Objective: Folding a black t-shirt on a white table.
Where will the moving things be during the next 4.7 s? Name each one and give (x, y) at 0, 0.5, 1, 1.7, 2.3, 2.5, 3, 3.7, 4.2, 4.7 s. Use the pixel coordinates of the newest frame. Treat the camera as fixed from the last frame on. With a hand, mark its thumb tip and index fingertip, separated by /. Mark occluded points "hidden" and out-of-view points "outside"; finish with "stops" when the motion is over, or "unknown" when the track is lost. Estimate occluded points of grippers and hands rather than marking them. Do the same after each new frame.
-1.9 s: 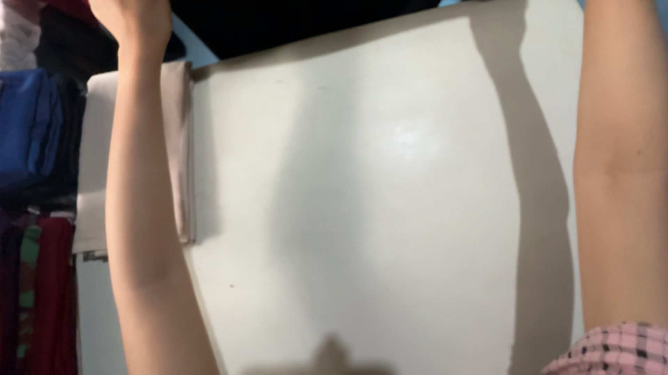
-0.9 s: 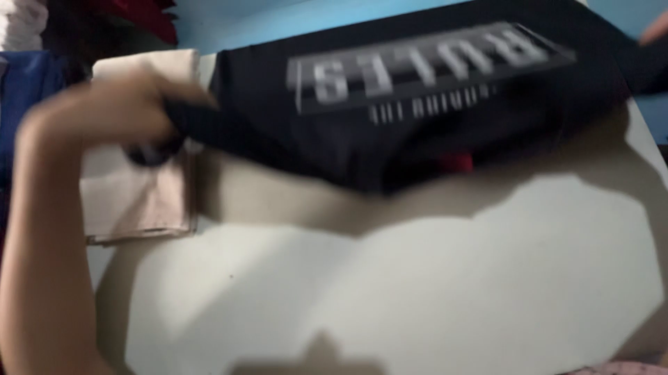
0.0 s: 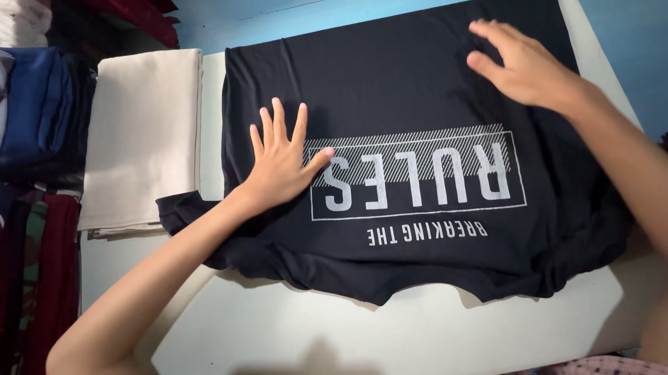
black t-shirt with white print: (402, 130) (417, 107) (433, 136) (419, 138) (426, 121) (429, 104) (426, 103) (432, 51) (426, 47) (400, 101)
left hand: (331, 153)/(302, 106) (332, 97)/(325, 31) (304, 26)/(300, 8) (290, 145)/(263, 160) (197, 24)/(202, 28) (176, 33)/(167, 31) (320, 211)/(313, 155) (262, 51)/(267, 27) (199, 36)/(213, 12) (250, 267)/(266, 236)
right hand: (469, 68)/(472, 33) (522, 56)/(542, 18) (459, 224)/(466, 160) (493, 77)/(504, 40) (546, 79)/(557, 44) (557, 81)/(569, 48) (559, 82)/(571, 49) (523, 21)/outside (523, 20)/outside (537, 65)/(550, 29)

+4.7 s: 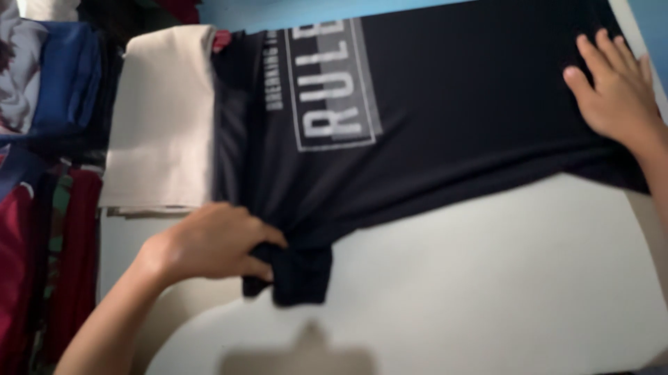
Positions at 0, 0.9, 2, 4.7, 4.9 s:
black t-shirt with white print: (417, 104) (400, 121) stops
folded beige cloth: (162, 120) (162, 120) (111, 146) outside outside
left hand: (266, 272)/(282, 241) (142, 152)/(115, 171) (127, 204)/(88, 199) (272, 70)/(265, 51) (325, 106)/(324, 72)
right hand: (572, 77)/(588, 40) (517, 131)/(528, 91) (139, 68)/(163, 62) (363, 90)/(358, 75) (427, 63)/(428, 48)

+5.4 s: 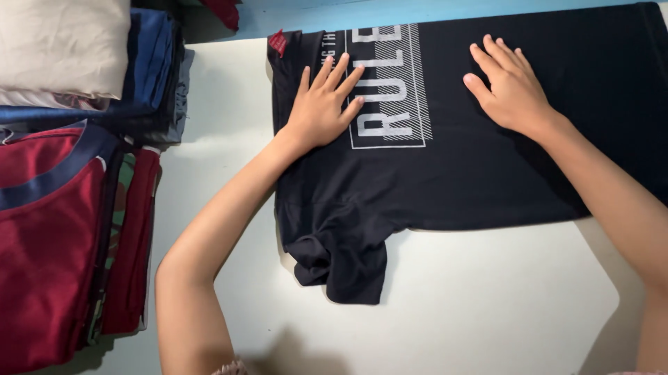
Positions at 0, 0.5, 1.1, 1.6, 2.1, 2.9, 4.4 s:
black t-shirt with white print: (454, 120) (477, 122) (490, 123) (490, 126) (492, 125) (492, 124) (511, 97)
left hand: (361, 99)/(359, 64) (361, 102)/(359, 67) (360, 104)/(360, 69) (360, 105)/(360, 70) (360, 105)/(360, 71) (360, 105)/(360, 72) (397, 177)/(409, 129)
right hand: (468, 80)/(475, 46) (468, 80)/(474, 49) (468, 82)/(474, 52) (468, 82)/(473, 52) (468, 83)/(474, 54) (469, 83)/(474, 55) (420, 178)/(420, 130)

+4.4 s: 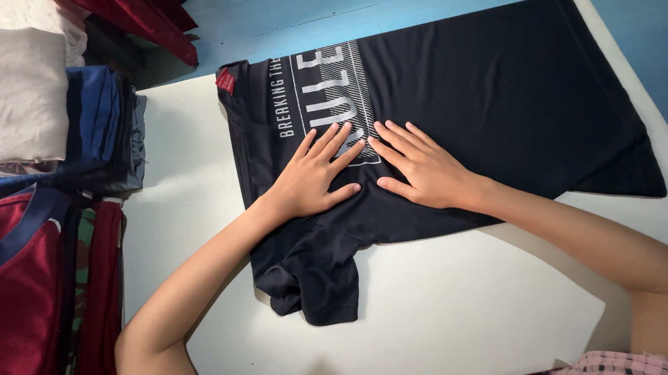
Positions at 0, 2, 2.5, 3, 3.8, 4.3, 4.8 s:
black t-shirt with white print: (417, 109) (416, 115) (416, 116) (413, 111) (394, 122) (393, 117) (390, 118)
left hand: (357, 188)/(361, 140) (358, 185)/(363, 142) (357, 184)/(362, 140) (301, 126)/(276, 89) (242, 112)/(232, 80) (197, 68)/(188, 73) (224, 85)/(219, 69)
right hand: (380, 185)/(373, 139) (413, 155)/(392, 154) (400, 146)/(383, 128) (411, 142)/(393, 131) (467, 77)/(474, 43) (468, 77)/(476, 42) (473, 77)/(476, 47)

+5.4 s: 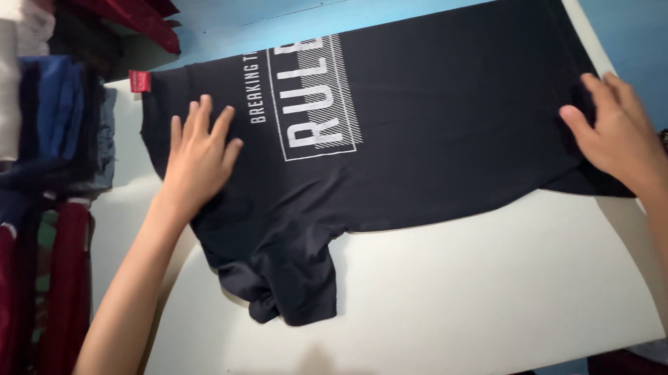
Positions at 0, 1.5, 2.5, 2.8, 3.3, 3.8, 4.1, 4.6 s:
black t-shirt with white print: (376, 120) (398, 161) (396, 152) (395, 152) (397, 151) (395, 162) stops
left hand: (243, 144)/(230, 110) (295, 305)/(300, 279) (259, 114)/(237, 81) (299, 118)/(290, 83) (298, 124)/(291, 89) (298, 161)/(289, 122) (304, 141)/(292, 109) (272, 76)/(259, 48)
right hand: (569, 113)/(594, 78) (583, 152)/(611, 120) (434, 94)/(437, 58) (435, 93)/(436, 59) (438, 94)/(440, 60) (446, 127)/(446, 88) (430, 123)/(431, 80) (424, 49)/(428, 16)

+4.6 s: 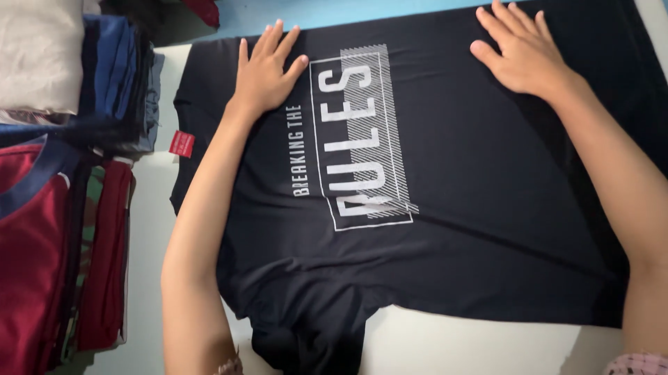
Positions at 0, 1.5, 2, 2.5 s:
black t-shirt with white print: (423, 167) (420, 177) (421, 186) (442, 198)
left hand: (305, 63)/(295, 30) (215, 89)/(179, 64) (159, 56)/(173, 52) (295, 224)/(281, 187)
right hand: (475, 49)/(483, 12) (604, 63)/(624, 63) unknown

